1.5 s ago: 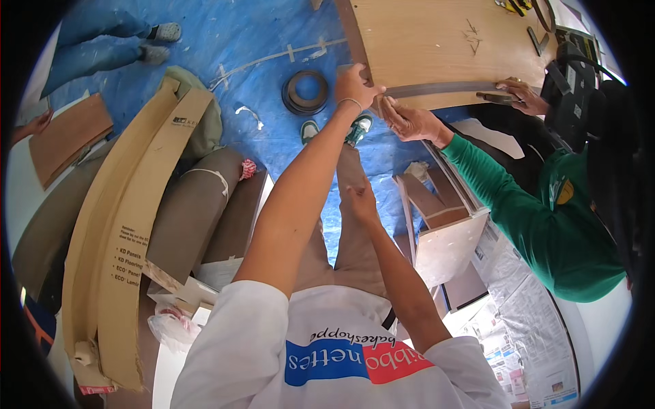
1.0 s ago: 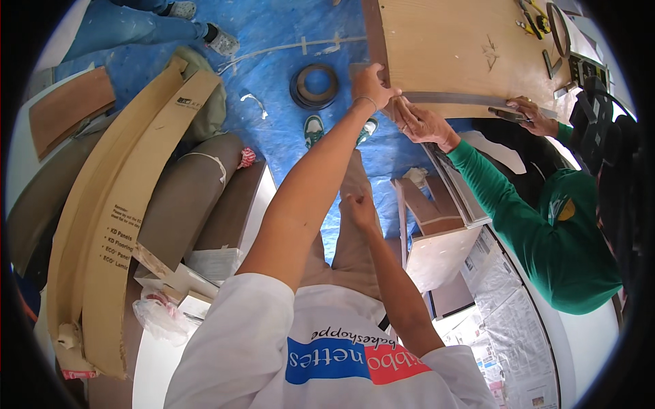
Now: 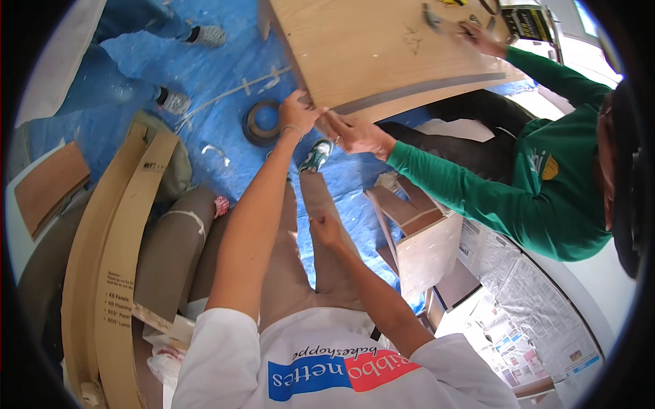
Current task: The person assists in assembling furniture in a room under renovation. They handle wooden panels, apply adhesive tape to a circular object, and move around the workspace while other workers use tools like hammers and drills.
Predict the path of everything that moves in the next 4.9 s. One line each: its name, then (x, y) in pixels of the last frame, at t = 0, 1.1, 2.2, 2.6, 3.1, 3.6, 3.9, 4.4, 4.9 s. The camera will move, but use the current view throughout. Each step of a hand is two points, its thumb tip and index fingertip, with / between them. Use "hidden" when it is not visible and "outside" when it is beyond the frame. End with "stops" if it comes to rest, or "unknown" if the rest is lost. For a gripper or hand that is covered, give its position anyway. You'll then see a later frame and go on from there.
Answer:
left hand: (327, 110)/(309, 95) (324, 109)/(308, 95) (326, 107)/(309, 97) (321, 101)/(306, 95) (303, 123)/(293, 120) (294, 282)/(301, 283) (294, 285)/(298, 286) (299, 327)/(298, 321) (355, 378)/(357, 372)
right hand: (311, 220)/(319, 212) (312, 218)/(320, 208) (362, 238)/(369, 228) (380, 234)/(384, 222) (389, 234)/(392, 223) (409, 221)/(410, 218) (416, 220)/(415, 219) (413, 258)/(410, 251) (366, 391)/(364, 392)

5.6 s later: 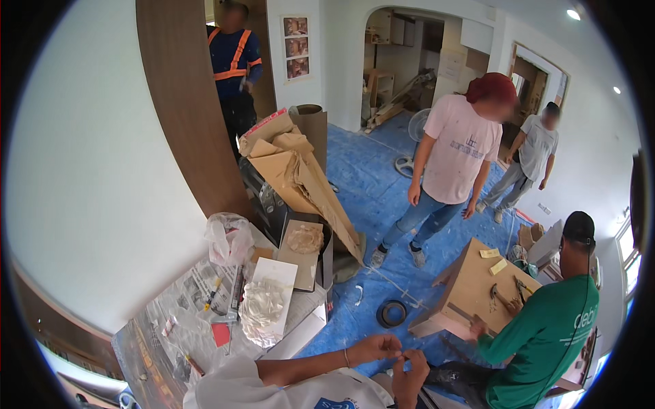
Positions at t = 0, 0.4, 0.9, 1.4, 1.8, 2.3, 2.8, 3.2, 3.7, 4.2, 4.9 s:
left hand: (398, 353)/(400, 348) (393, 337)/(395, 342) (388, 344)/(387, 348) (395, 357)/(396, 357) (401, 358)/(401, 360) (396, 344)/(398, 350) (446, 344)/(443, 349) (478, 337)/(479, 342) (492, 342)/(487, 342) (476, 319)/(486, 329) (503, 339)/(493, 322)
right hand: (401, 359)/(404, 358) (415, 358)/(414, 361) (400, 355)/(403, 351) (400, 366)/(402, 362) (400, 367)/(406, 364) (422, 365)/(420, 368) (456, 357)/(462, 352) (483, 348)/(488, 340) (490, 347)/(497, 343) (500, 341)/(502, 340) (490, 344)/(492, 340)

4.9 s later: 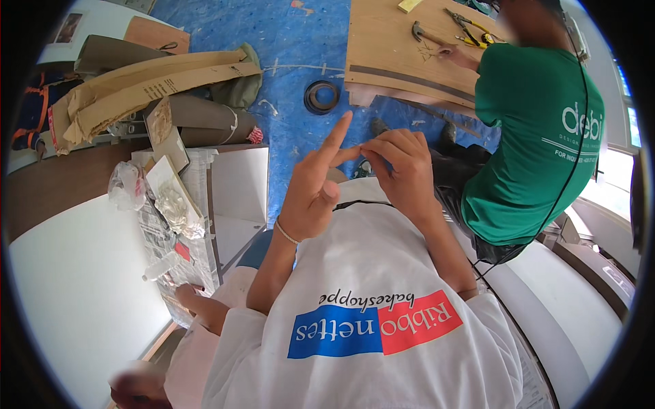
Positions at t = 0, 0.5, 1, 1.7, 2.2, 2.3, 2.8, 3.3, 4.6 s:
left hand: (330, 185)/(342, 117) (282, 181)/(323, 117) (262, 188)/(319, 125) (267, 212)/(322, 133) (258, 199)/(322, 135) (254, 196)/(321, 134) (254, 181)/(309, 131) (268, 178)/(322, 131) (330, 175)/(315, 145)
right hand: (373, 153)/(370, 147) (371, 165)/(370, 156) (365, 162)/(367, 155) (365, 162)/(365, 157) (365, 163)/(366, 157) (369, 161)/(371, 155) (374, 162)/(374, 159) (367, 164)/(363, 162) (347, 167)/(355, 170)

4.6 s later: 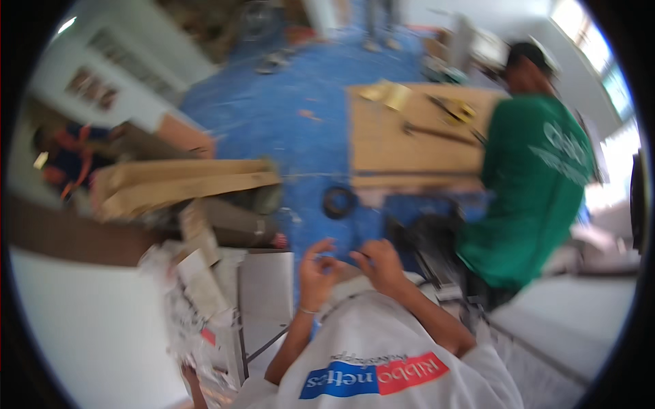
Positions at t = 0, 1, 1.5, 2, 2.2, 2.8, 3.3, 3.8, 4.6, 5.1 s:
bunch of small nails: (421, 146) (421, 146) (395, 148) (372, 150) (364, 151) (361, 161) (368, 162) (367, 163) hidden hidden
left hand: (344, 265)/(330, 241) (304, 170)/(309, 173) (332, 135)/(344, 136) (339, 133)/(349, 126) (341, 133)/(351, 127) (345, 141)/(347, 138) (347, 145)/(348, 144) (349, 148)/(350, 146) (347, 150)/(346, 155) (347, 148)/(347, 153)
right hand: (356, 257)/(363, 258) (393, 168)/(405, 166) (398, 135)/(415, 133) (342, 134)/(353, 126) (336, 136)/(343, 129) (358, 137)/(359, 130) (356, 142)/(356, 142) (354, 149)/(356, 147) (354, 145)/(355, 143) (356, 143)/(357, 138)

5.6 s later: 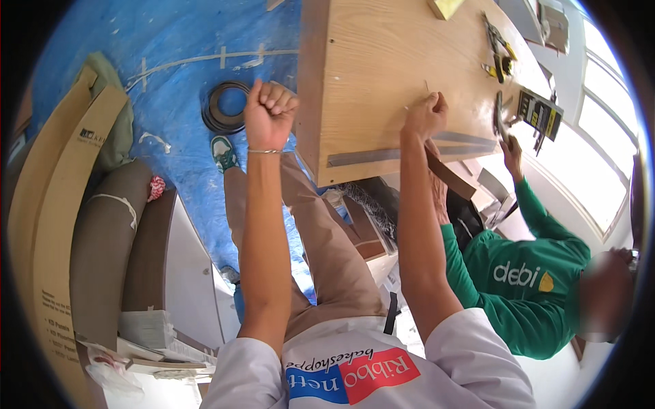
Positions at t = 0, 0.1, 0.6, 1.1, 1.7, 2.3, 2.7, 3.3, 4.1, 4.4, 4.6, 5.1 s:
bunch of small nails: hidden hidden (268, 215) (351, 325) (368, 342) (362, 346) (343, 351) hidden hidden hidden hidden hidden
left hand: (260, 78)/(262, 101) (256, 86)/(257, 109) (260, 179)/(279, 202) (362, 300)/(367, 320) (380, 330)/(378, 339) (367, 341)/(364, 348) (341, 349)/(344, 352) (342, 358)/(345, 360) (322, 378)/(320, 376) (326, 376)/(324, 376) (341, 367)/(340, 366) (371, 360)/(374, 357)
right hand: (433, 95)/(435, 94) (421, 101)/(426, 98) (286, 245)/(295, 220) (359, 343)/(360, 339) (372, 357)/(369, 354) (364, 367)/(366, 363) (347, 371)/(346, 369) (328, 369)/(328, 367) (320, 379)/(319, 379) (319, 381)/(319, 381) (313, 380)/(313, 380) (310, 383)/(310, 382)

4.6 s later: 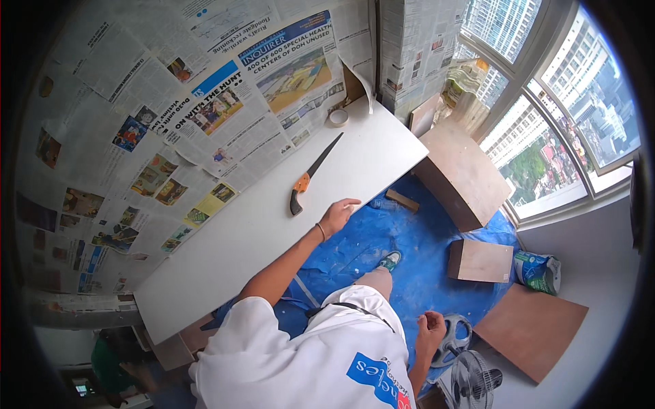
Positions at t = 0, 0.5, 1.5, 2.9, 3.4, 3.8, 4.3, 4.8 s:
left hand: (352, 207)/(360, 203) (294, 98)/(289, 91) (326, 113)/(311, 105) (444, 205)/(441, 208) (449, 205)/(445, 204) (484, 244)/(480, 243) (486, 280)/(480, 282) (496, 261)/(493, 268)
right hand: (423, 315)/(425, 312) (495, 261)/(497, 255) (501, 215)/(498, 211) (450, 202)/(448, 202) (456, 196)/(455, 196) (490, 245)/(490, 245) (492, 284)/(491, 282) (492, 303)/(492, 303)

